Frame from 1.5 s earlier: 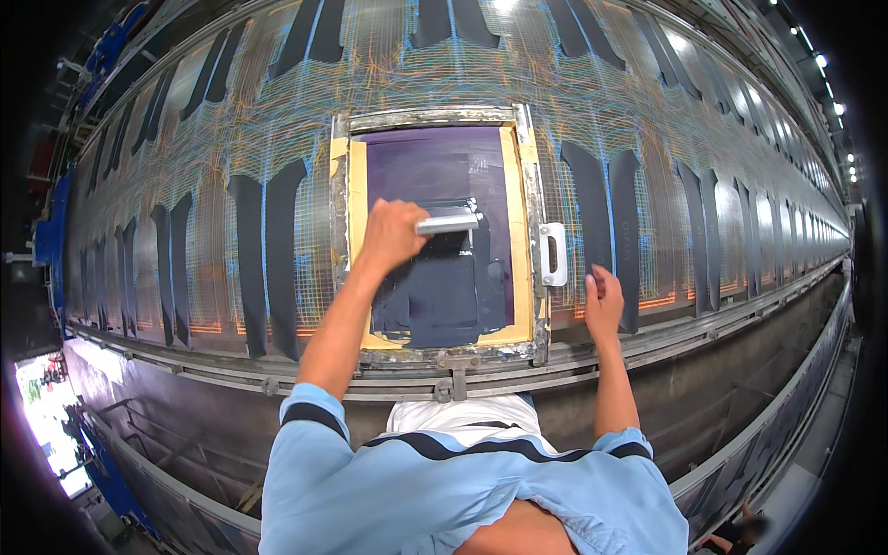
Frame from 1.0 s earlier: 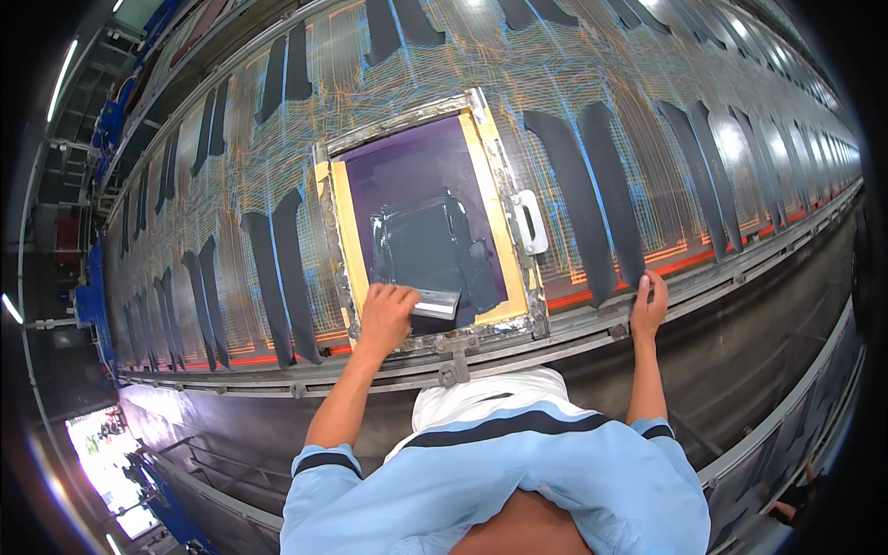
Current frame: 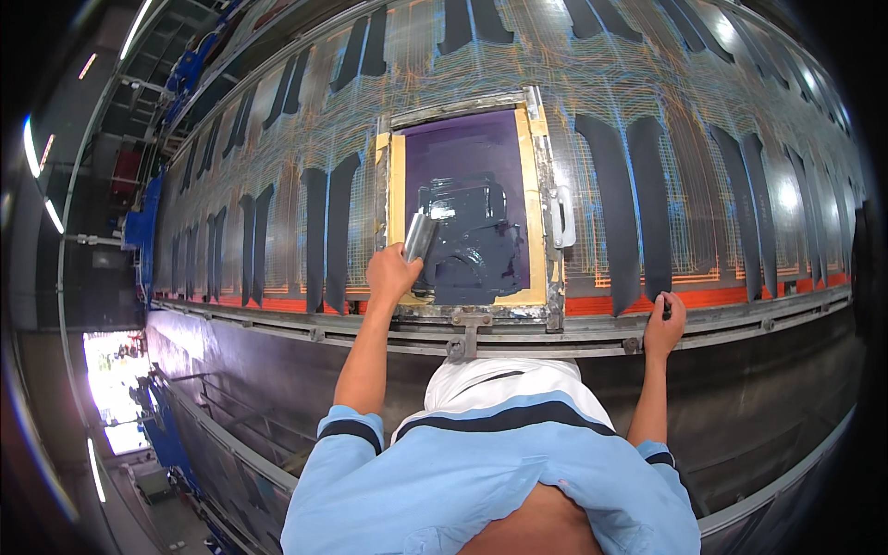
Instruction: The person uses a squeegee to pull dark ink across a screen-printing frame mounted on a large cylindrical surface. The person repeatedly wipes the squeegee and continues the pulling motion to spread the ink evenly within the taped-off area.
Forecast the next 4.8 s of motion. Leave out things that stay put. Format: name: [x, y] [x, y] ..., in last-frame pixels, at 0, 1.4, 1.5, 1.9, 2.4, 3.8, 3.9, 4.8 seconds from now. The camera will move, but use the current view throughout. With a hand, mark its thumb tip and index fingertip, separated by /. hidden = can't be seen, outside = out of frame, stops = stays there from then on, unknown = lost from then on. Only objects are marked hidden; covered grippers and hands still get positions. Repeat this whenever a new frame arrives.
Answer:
metal-handled squeegee: [416, 243] [463, 191] [467, 190] [470, 191] [470, 201] [353, 270] [337, 272] [325, 205]
screen-printing frame with purple mesh: [465, 208] [465, 208] [465, 208] [465, 208] [465, 208] [359, 222] [348, 226] [340, 222]
left hand: [418, 261]/[405, 260] [449, 202]/[453, 191] [454, 199]/[457, 187] [456, 197]/[458, 189] [454, 208]/[457, 199] [346, 275]/[345, 266] [330, 278]/[330, 269] [323, 215]/[320, 209]
right hand: [661, 298]/[664, 295] [476, 199]/[478, 181] [484, 198]/[485, 185] [489, 198]/[489, 187] [490, 208]/[492, 197] [436, 194]/[448, 202] [416, 197]/[430, 206] [327, 207]/[331, 196]

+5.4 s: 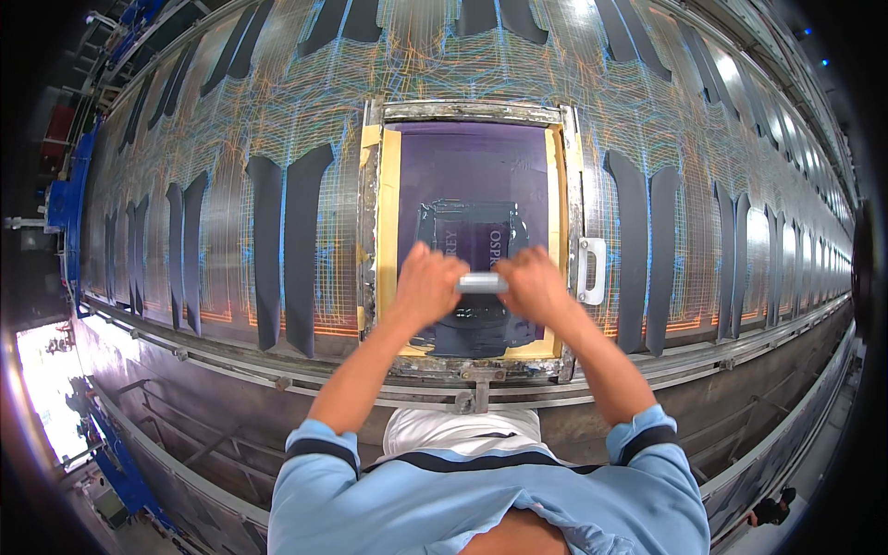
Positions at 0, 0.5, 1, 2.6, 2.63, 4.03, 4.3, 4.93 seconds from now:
metal-handled squeegee: [479, 283] [478, 204] [480, 318] [281, 245] [279, 244] [296, 273] [294, 308] [231, 300]
screen-printing frame with purple mesh: [472, 233] [472, 233] [472, 233] [472, 233] [472, 233] [472, 233] [472, 233] [249, 229]
left hand: [454, 288]/[462, 277] [462, 214]/[460, 207] [461, 326]/[473, 296] [267, 251]/[268, 240] [266, 249]/[266, 239] [282, 274]/[282, 267] [283, 315]/[284, 302] [223, 308]/[223, 295]
right hand: [505, 290]/[504, 279] [494, 217]/[499, 205] [548, 250]/[565, 235] [315, 226]/[330, 210] [303, 230]/[315, 212] [311, 281]/[310, 266] [317, 261]/[333, 240] [321, 218]/[333, 222]

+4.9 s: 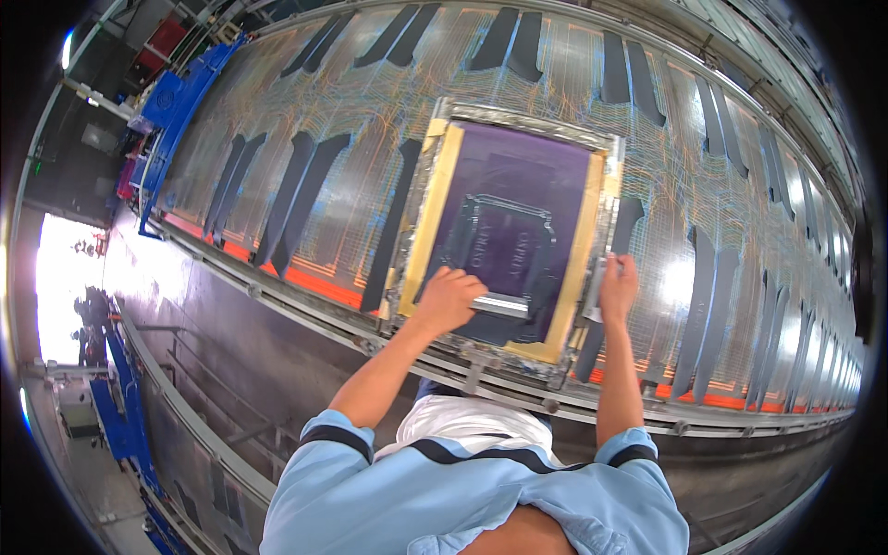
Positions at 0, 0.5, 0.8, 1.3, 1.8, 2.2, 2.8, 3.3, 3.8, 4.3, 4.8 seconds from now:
metal-handled squeegee: [491, 304] [396, 318] [403, 287] [433, 193] [421, 248] [435, 199] [411, 283] [344, 263] [286, 262] [306, 208] [319, 193]
screen-printing frame with purple mesh: [505, 236] [425, 221] [431, 228] [427, 223] [427, 223] [427, 223] [427, 223] [367, 202] [316, 198] stops
left hand: [471, 310]/[483, 295] [377, 316]/[387, 307] [386, 282]/[395, 277] [420, 202]/[421, 196] [407, 250]/[409, 242] [426, 204]/[422, 198] [395, 289]/[404, 273] [331, 265]/[337, 256] [276, 266]/[280, 258] [294, 216]/[298, 207] [310, 197]/[310, 195]
right hand: [614, 256]/[616, 262] [529, 232]/[535, 237] [524, 239]/[534, 243] [439, 208]/[450, 197] [432, 259]/[438, 247] [442, 210]/[452, 202] [516, 232]/[532, 231] [449, 211]/[457, 214] [379, 201]/[386, 203] [343, 193]/[355, 185] [324, 203]/[328, 196]

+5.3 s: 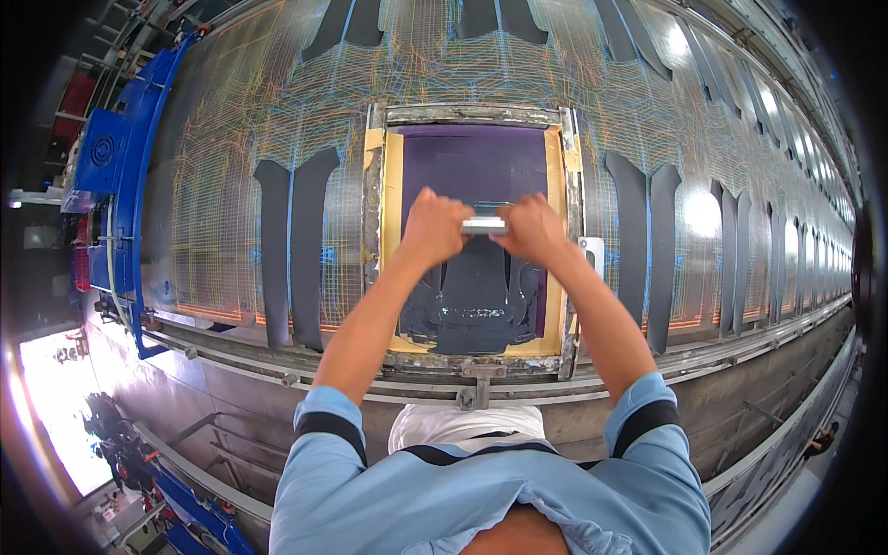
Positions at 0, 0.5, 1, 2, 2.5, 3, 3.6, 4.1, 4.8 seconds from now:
metal-handled squeegee: [481, 225] [483, 282] [485, 318] [302, 344] [287, 242] [307, 300] [311, 211] [305, 295] [298, 318]
screen-printing frame with purple mesh: [473, 234] [473, 234] [479, 238] [323, 234] [302, 237] [302, 237] [302, 237] [302, 237] [309, 233]
left hand: [464, 237]/[462, 227] [463, 283]/[466, 273] [458, 325]/[471, 311] [290, 346]/[295, 337] [286, 248]/[286, 236] [294, 297]/[295, 291] [301, 220]/[298, 213] [299, 297]/[295, 288] [292, 325]/[291, 314]
right hand: [497, 237]/[504, 227] [496, 290]/[503, 275] [595, 229]/[600, 232] [407, 223]/[418, 223] [303, 241]/[311, 221] [320, 299]/[317, 290] [319, 221]/[325, 211] [328, 270]/[337, 251] [407, 219]/[420, 219]

